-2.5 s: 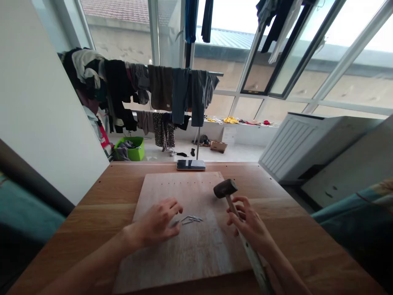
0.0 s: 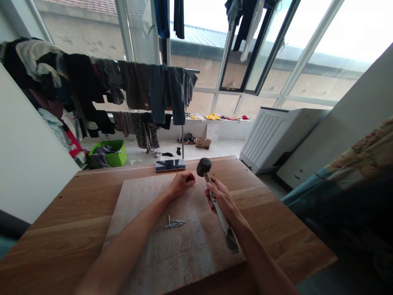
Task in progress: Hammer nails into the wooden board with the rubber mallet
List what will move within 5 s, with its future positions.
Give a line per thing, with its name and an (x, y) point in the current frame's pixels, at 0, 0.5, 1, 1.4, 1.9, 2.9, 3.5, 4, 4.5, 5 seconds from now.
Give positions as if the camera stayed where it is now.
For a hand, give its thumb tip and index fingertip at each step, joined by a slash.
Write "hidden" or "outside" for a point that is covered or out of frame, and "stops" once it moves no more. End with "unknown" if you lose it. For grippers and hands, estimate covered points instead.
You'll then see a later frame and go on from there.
black rubber mallet: (216, 202) (212, 206) (213, 208) (211, 210) (212, 208) (202, 207) (207, 207) stops
left hand: (195, 182)/(196, 182) (195, 182)/(196, 182) (189, 192)/(190, 187) (181, 228)/(183, 227) (187, 177)/(187, 176) (186, 181)/(188, 174) (180, 228)/(179, 219) (183, 190)/(186, 186) (176, 184)/(182, 182) (179, 183)/(181, 176)
right hand: (207, 183)/(205, 180) (203, 189)/(199, 185) (204, 189)/(202, 188) (202, 192)/(200, 193) (204, 191)/(202, 190) (194, 190)/(190, 186) (199, 187)/(198, 190) (198, 188)/(196, 186) (198, 188)/(196, 188) (198, 190)/(196, 192)

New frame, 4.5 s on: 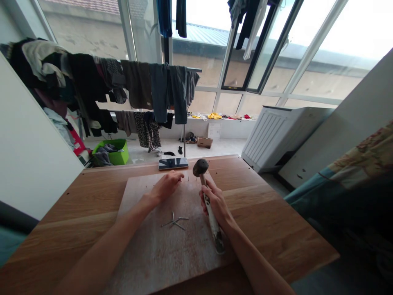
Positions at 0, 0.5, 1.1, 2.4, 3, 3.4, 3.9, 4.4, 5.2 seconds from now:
black rubber mallet: (209, 204) (208, 204) (202, 203) (199, 207) (219, 223) (220, 222) (221, 224) (215, 218) (206, 212)
steel nail: hidden hidden hidden hidden hidden (175, 198) (174, 178) (173, 180) (172, 181)
left hand: (178, 181)/(184, 179) (181, 180)/(184, 173) (181, 181)/(184, 174) (180, 181)/(181, 173) (169, 220)/(170, 222) (172, 200)/(176, 199) (174, 180)/(175, 177) (174, 181)/(176, 178) (174, 185)/(171, 181)
right hand: (201, 185)/(198, 185) (200, 187)/(199, 189) (194, 184)/(192, 185) (189, 189)/(186, 184) (204, 205)/(203, 203) (202, 197)/(203, 202) (202, 197)/(203, 202) (195, 192)/(197, 199) (186, 189)/(187, 195)

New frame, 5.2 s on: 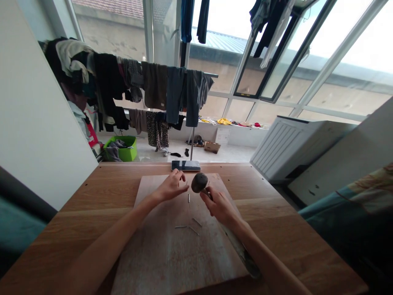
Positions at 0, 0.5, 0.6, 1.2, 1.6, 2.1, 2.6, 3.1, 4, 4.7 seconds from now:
black rubber mallet: (222, 219) (228, 228) (228, 229) (227, 229) (220, 220) (203, 209) (228, 233) (231, 238) (223, 233) (202, 214)
steel nail: (189, 197) (185, 191) (184, 190) (180, 182) stops
steel nail: (197, 222) (197, 222) (197, 222) (197, 222) (197, 222) (197, 222) (197, 222) (187, 206) (172, 184) (172, 184)
left hand: (189, 188)/(185, 183) (187, 198)/(192, 199) (182, 196)/(187, 196) (180, 183)/(180, 183) (179, 184)/(180, 183) (178, 185)/(182, 184) (189, 202)/(192, 204) (194, 214)/(203, 220) (173, 185)/(174, 184) (171, 186)/(175, 177)
right hand: (201, 193)/(202, 199) (208, 202)/(206, 205) (208, 203)/(206, 204) (207, 202)/(206, 206) (201, 194)/(201, 201) (185, 185)/(186, 190) (206, 206)/(206, 212) (209, 211)/(208, 213) (203, 205)/(203, 213) (182, 190)/(183, 196)

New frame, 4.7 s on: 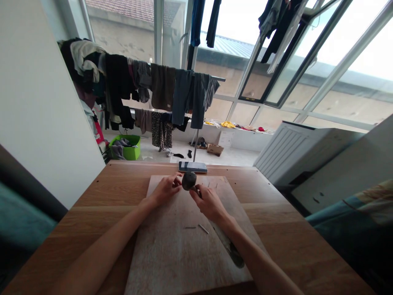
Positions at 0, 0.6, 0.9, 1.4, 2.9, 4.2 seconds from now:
black rubber mallet: (212, 216) (226, 231) (226, 231) (226, 231) (201, 208) (223, 232)
steel nail: (203, 229) (189, 205) (183, 195) (175, 182) stops
steel nail: (190, 227) (190, 227) (190, 227) (190, 227) (190, 227) (165, 185)
left hand: (180, 186)/(184, 178) (209, 234)/(209, 238) (202, 220)/(207, 224) (173, 184)/(177, 183) (174, 185)/(179, 179) (162, 186)/(163, 189)
right hand: (192, 190)/(192, 196) (205, 204)/(205, 206) (206, 204)/(205, 207) (206, 203)/(205, 207) (182, 184)/(183, 190) (202, 206)/(202, 209)

